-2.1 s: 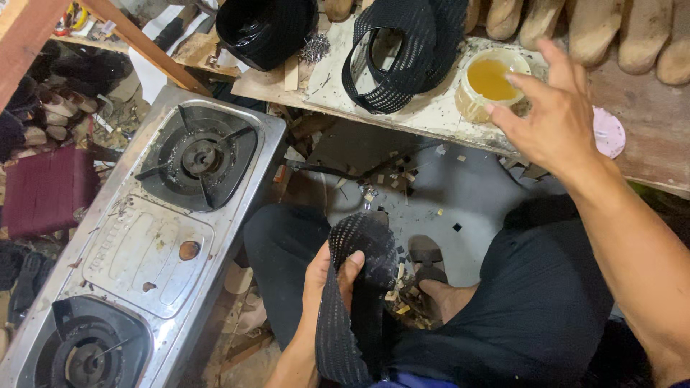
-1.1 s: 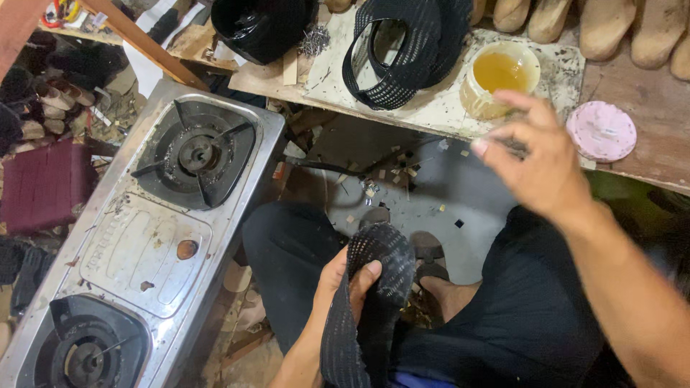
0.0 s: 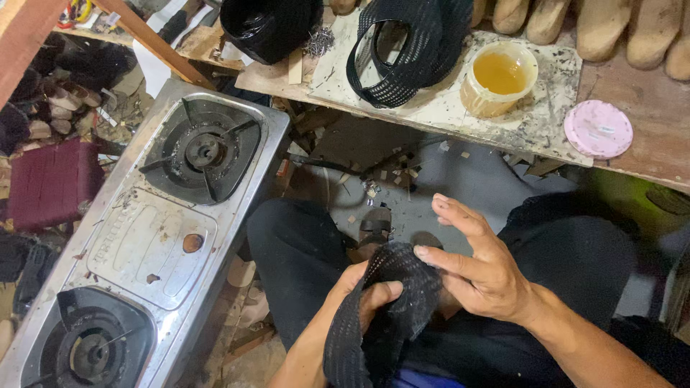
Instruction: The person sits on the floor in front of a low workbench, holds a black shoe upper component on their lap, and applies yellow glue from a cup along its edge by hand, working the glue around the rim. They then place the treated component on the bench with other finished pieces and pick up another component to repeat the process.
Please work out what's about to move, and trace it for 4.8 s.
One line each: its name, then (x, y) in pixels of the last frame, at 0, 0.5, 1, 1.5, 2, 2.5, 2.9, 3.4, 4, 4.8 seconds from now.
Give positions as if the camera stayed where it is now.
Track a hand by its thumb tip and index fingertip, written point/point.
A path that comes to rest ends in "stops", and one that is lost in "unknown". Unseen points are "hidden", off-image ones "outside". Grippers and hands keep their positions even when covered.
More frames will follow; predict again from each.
black mesh shoe upper: (379, 310) (375, 308) (365, 303) (351, 298) (352, 294) (364, 292) (373, 292) (373, 303) (369, 298) (371, 291)
left hand: (398, 286)/(411, 274) (386, 275)/(400, 260) (378, 265)/(389, 251) (359, 251)/(361, 233) (360, 249)/(360, 228) (376, 247)/(376, 226) (388, 249)/(390, 227) (389, 267)/(395, 245) (383, 258)/(387, 237) (376, 245)/(376, 222)
right hand: (445, 263)/(418, 251) (450, 273)/(428, 264) (463, 206)/(456, 180) (472, 116)/(492, 75) (497, 107)/(514, 93) (463, 200)/(464, 176) (431, 275)/(425, 243) (433, 276)/(417, 252) (439, 270)/(423, 258) (417, 285)/(424, 240)

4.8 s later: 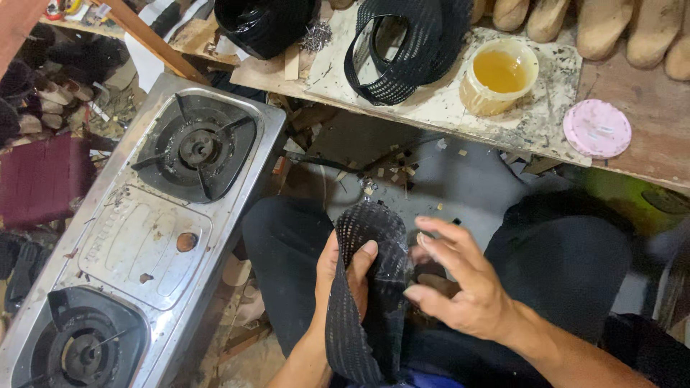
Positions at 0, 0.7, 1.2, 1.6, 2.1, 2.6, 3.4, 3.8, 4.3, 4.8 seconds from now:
left hand: (374, 245)/(373, 221) (370, 252)/(374, 249) (362, 247)/(365, 253) (382, 246)/(384, 247) (381, 254)/(384, 243) (384, 253)/(389, 253) (390, 260)/(404, 261) (374, 255)/(381, 253) (366, 257)/(369, 253) (375, 255)/(390, 267)
right hand: (414, 285)/(422, 240) (474, 106)/(490, 71) (487, 117)/(502, 114) (425, 275)/(406, 252) (431, 271)/(408, 261) (430, 261)/(404, 243) (422, 273)/(423, 224) (483, 138)/(495, 105) (471, 120)/(497, 83) (489, 124)/(509, 122)

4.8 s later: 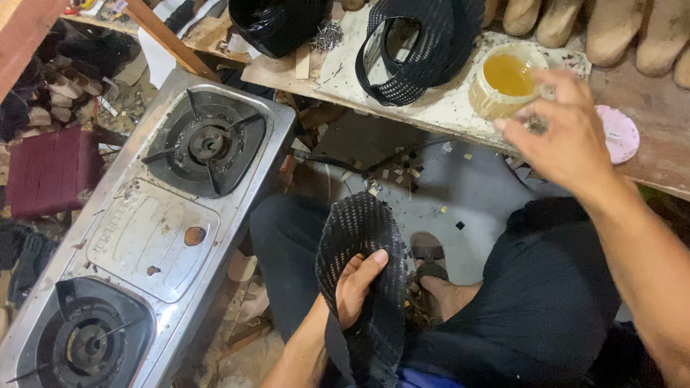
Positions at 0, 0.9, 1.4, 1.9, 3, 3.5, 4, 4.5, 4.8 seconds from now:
black mesh shoe upper: (362, 287) (366, 287) (363, 279) (359, 278) (345, 286) (350, 288) stops
left hand: (380, 254)/(394, 267) (389, 255)/(404, 251) (379, 244)/(395, 243) (396, 269)/(399, 275) (379, 256)/(390, 259) (379, 259)/(385, 261) (380, 259)/(386, 259) (382, 262)/(390, 266) (383, 263)/(392, 266)
right hand: (497, 127)/(517, 125) (434, 293)/(414, 280) (417, 311)/(411, 260) (430, 274)/(427, 227) (514, 124)/(540, 89) (516, 122)/(532, 94) (498, 114)/(524, 82) (516, 102)/(533, 89) (510, 108)/(527, 88)

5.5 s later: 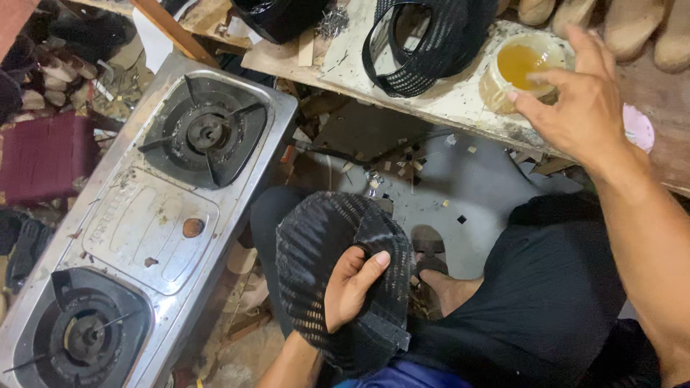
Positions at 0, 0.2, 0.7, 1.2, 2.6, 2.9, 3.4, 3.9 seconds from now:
black mesh shoe upper: (345, 280) (344, 278) (340, 265) (364, 264) (365, 306) (349, 327) (361, 323) (360, 322)
left hand: (386, 255)/(399, 263) (386, 255)/(400, 256) (388, 249)/(400, 244) (402, 258)/(414, 260) (389, 246)/(396, 245) (401, 264)/(408, 259) (399, 261)/(404, 250) (398, 259)/(403, 259)
right hand: (515, 99)/(530, 83) (516, 109)/(535, 84) (439, 269)/(431, 234) (440, 269)/(422, 253) (421, 293)/(425, 237) (433, 285)/(442, 229) (439, 271)/(439, 228) (478, 206)/(483, 176)

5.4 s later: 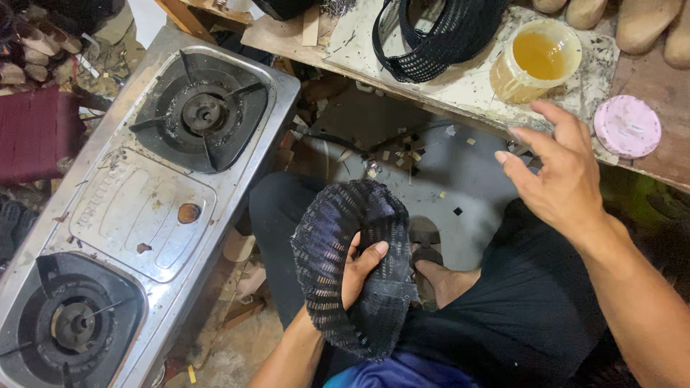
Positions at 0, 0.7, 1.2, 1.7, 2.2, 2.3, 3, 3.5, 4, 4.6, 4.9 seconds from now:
black mesh shoe upper: (354, 267) (352, 264) (350, 267) (353, 270) (353, 280) (353, 283) (340, 283) (349, 271) (346, 268) (406, 306) (383, 261)
left hand: (383, 244)/(386, 231) (384, 241)/(394, 232) (381, 243)/(387, 237) (380, 238)/(382, 237) (385, 241)/(385, 237) (385, 240)/(382, 233) (392, 240)/(402, 241) (393, 239)/(402, 239) (399, 246)/(409, 246) (399, 252)/(410, 227) (384, 238)/(392, 235)
right hand: (502, 159)/(517, 134) (503, 158)/(517, 132) (502, 150)/(517, 123) (506, 139)/(524, 111) (521, 104)/(543, 71) (515, 96)/(537, 60) (521, 94)/(539, 99) (441, 272)/(428, 251) (457, 269)/(444, 262) (438, 253)/(431, 191) (429, 258)/(419, 195)

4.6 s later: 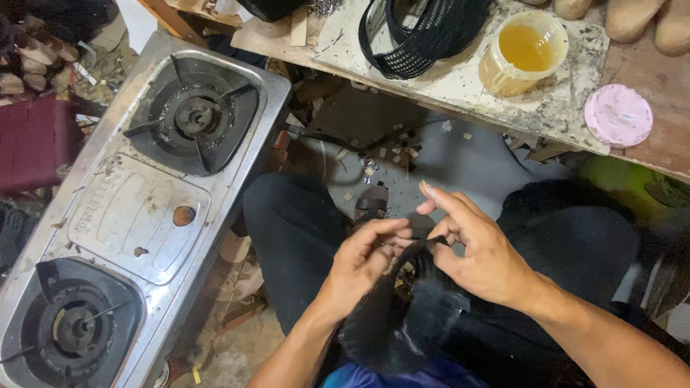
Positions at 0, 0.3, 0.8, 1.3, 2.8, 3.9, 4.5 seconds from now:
black mesh shoe upper: (401, 302) (378, 258) (355, 269) (358, 269) (345, 268) (355, 265) (323, 280)
left hand: (394, 249)/(404, 224) (378, 235)/(387, 232) (370, 234)/(388, 240) (379, 240)/(389, 251) (391, 250)/(397, 266) (398, 250)/(402, 259) (377, 230)/(372, 267)
right hand: (432, 248)/(423, 187) (423, 254)/(412, 191) (507, 80)/(525, 50) (508, 95)/(520, 101) (427, 271)/(413, 251) (426, 285)/(409, 277) (410, 314)/(431, 251)

